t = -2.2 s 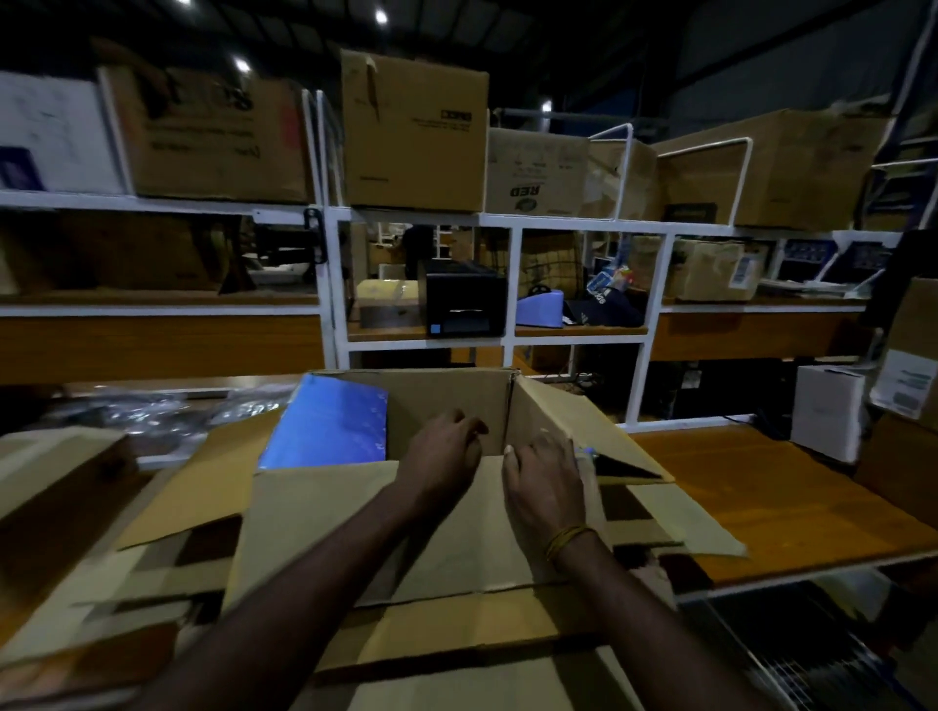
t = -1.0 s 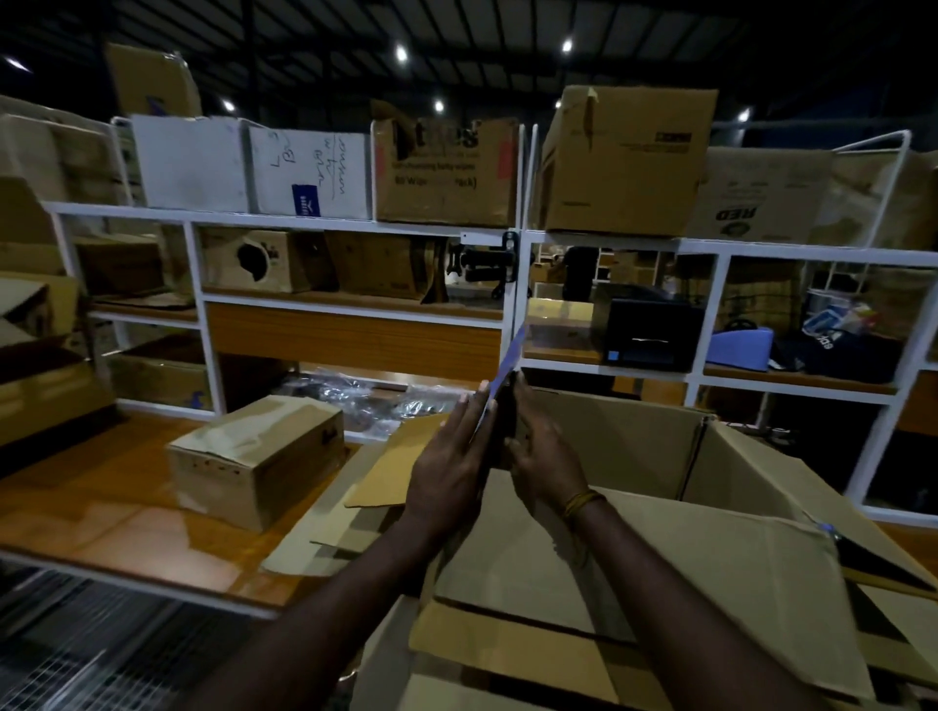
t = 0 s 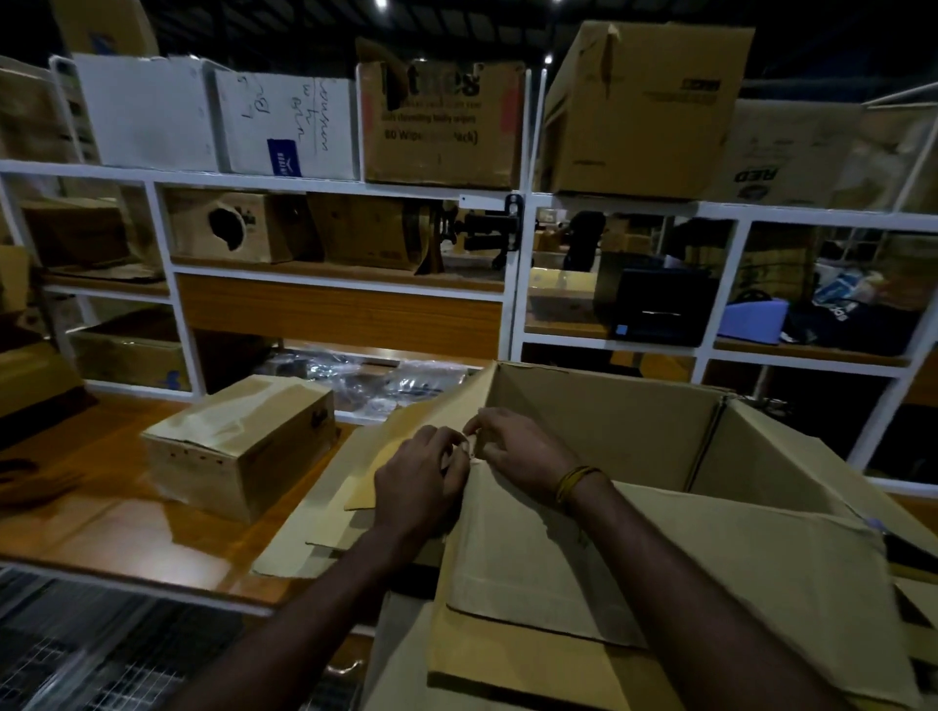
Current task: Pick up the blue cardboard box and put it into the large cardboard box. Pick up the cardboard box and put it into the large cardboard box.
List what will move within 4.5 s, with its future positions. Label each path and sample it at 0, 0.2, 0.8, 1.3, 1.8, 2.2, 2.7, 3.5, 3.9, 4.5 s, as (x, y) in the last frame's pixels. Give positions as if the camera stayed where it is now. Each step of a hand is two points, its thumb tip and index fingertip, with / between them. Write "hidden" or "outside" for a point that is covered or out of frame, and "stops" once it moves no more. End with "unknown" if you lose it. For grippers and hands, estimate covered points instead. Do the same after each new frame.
cardboard box with blue outer flaps: (638, 501) (632, 498) (821, 476) stops
left hand: (463, 447)/(458, 441) (502, 433)/(497, 421) (920, 579)/(901, 514) outside outside outside outside outside outside outside
right hand: (488, 440)/(470, 425) (533, 432)/(518, 407) outside outside outside outside outside outside outside outside

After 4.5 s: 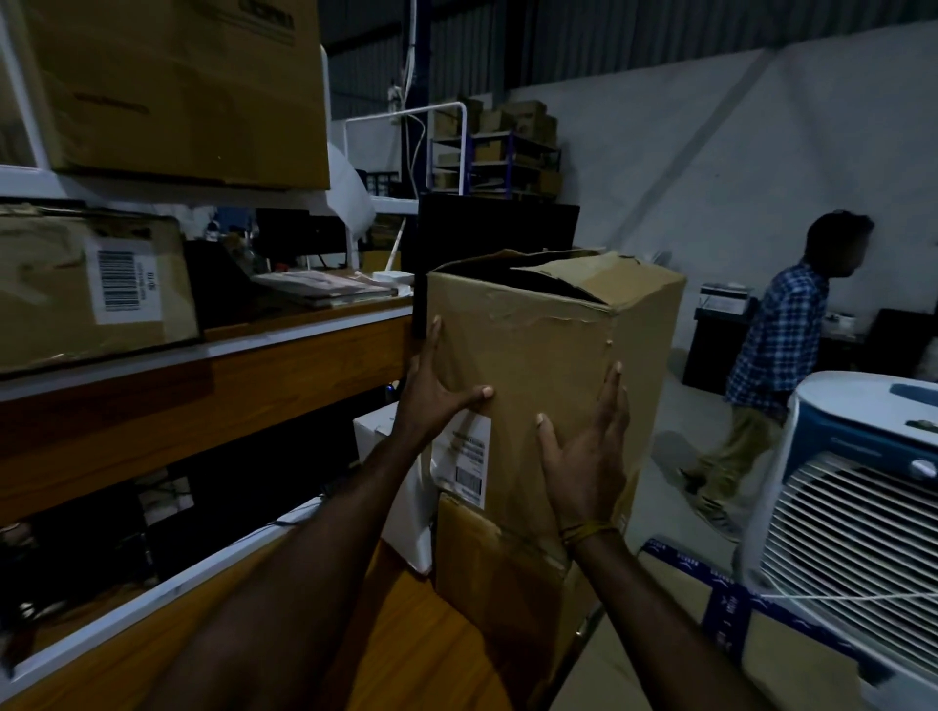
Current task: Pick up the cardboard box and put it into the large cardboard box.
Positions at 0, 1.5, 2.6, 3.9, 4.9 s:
tall cardboard box with white label: (545, 396) outside outside outside outside
right hand: (543, 413)/(621, 367) outside outside outside/(305, 639) outside

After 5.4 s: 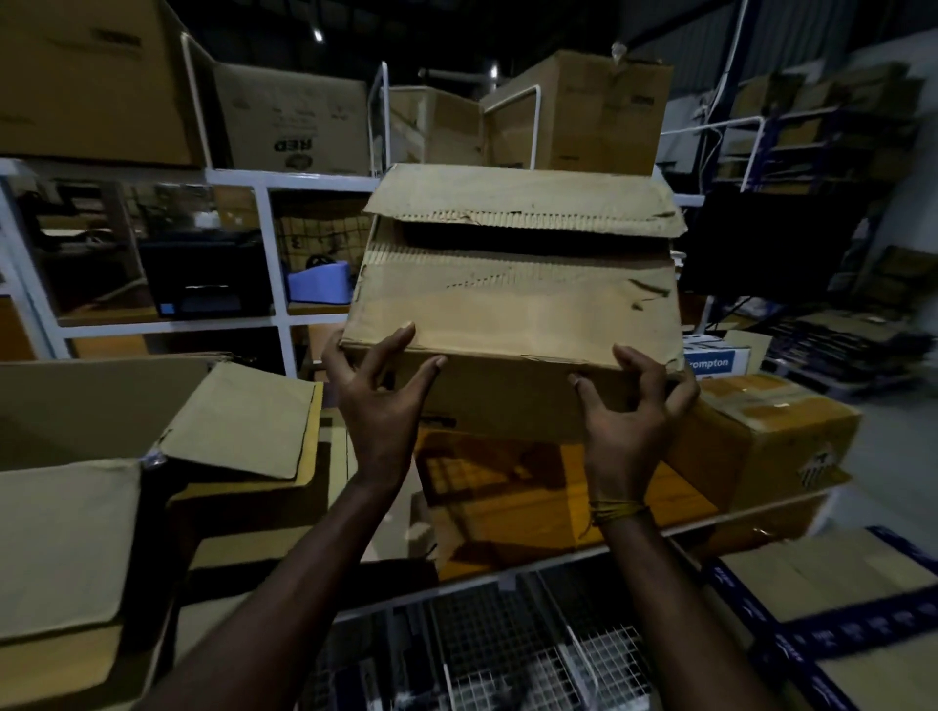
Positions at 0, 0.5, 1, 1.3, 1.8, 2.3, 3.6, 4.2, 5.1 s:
tall cardboard box with white label: (516, 308) (424, 268) outside outside outside outside (70, 406) (84, 417) outside
left hand: (438, 362)/(409, 331) (294, 363)/(247, 320) outside outside outside outside outside (8, 382)/(28, 350) outside
right hand: (574, 378)/(617, 342) (518, 373)/(571, 329) (112, 340)/(150, 271) outside outside outside/(16, 390) (107, 356)/(108, 309) (110, 367)/(126, 345) outside

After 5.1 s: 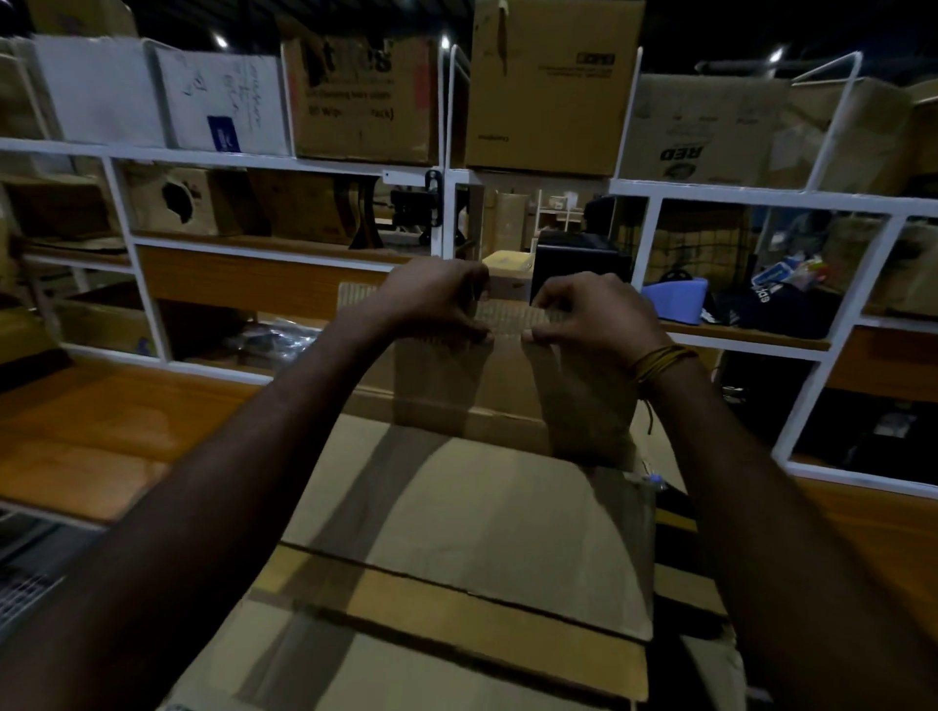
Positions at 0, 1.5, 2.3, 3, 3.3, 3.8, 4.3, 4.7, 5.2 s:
tall cardboard box with white label: (495, 384) (479, 419) (490, 414) (480, 412) (500, 416) (496, 419) (508, 419) (497, 416) (495, 418)
left hand: (492, 328)/(482, 303) (521, 408)/(542, 357) (602, 421)/(631, 414) (578, 402)/(588, 393) (507, 388)/(505, 378) (399, 387)/(404, 373) (390, 399)/(395, 356) (364, 388)/(350, 333) (356, 390)/(347, 373)
right hand: (521, 328)/(531, 313) (571, 414)/(554, 335) (610, 452)/(654, 407) (602, 425)/(609, 418) (535, 406)/(539, 430) (445, 390)/(441, 389) (451, 354)/(471, 294) (372, 378)/(357, 316) (368, 378)/(349, 362)

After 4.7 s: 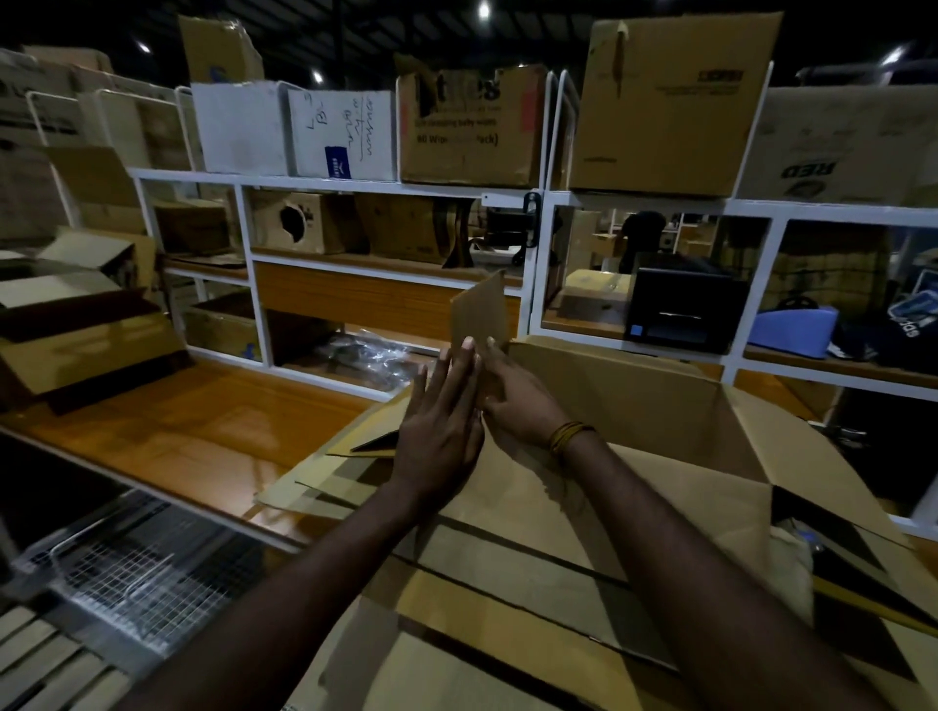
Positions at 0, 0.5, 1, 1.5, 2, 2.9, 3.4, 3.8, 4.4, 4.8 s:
tall cardboard box with white label: (616, 450) (614, 453) (612, 453) (602, 450) (835, 444) stops
left hand: (480, 411)/(470, 356) (472, 413)/(460, 394) (477, 414)/(479, 400) (507, 440)/(513, 420) (525, 483)/(533, 438) outside outside outside outside outside
right hand: (484, 401)/(472, 338) (481, 401)/(461, 383) (498, 395)/(491, 389) (590, 450)/(596, 443) (623, 533)/(621, 472) outside outside outside outside outside

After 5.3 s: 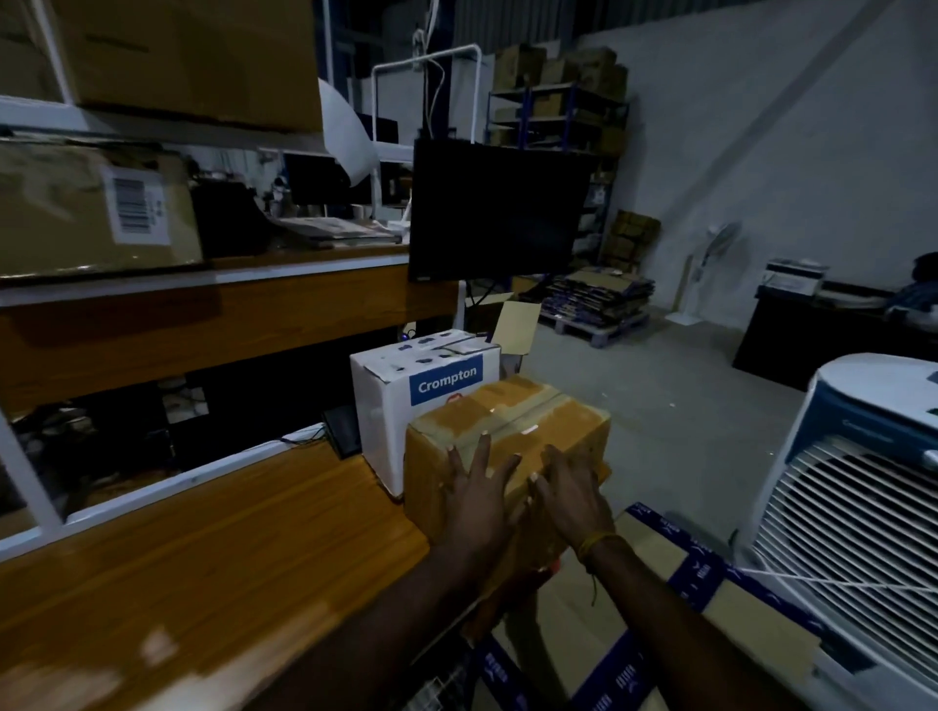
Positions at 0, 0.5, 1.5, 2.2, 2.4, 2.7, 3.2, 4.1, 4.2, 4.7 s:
small taped orange-brown cardboard box: (506, 462) (507, 464) (470, 501) (336, 560) (278, 587) (188, 626) (148, 648) (234, 634) (235, 630) (203, 560)
left hand: (531, 497)/(518, 448) (532, 485)/(514, 451) (489, 530)/(463, 507) (306, 646)/(281, 613) outside/(204, 664) outside outside outside outside outside
right hand: (534, 469)/(547, 445) (561, 430)/(573, 416) (526, 467)/(533, 447) (392, 536)/(409, 505) (332, 561)/(351, 521) (230, 607)/(256, 545) outside/(152, 668) outside/(337, 704) outside/(340, 696) (271, 667)/(311, 575)

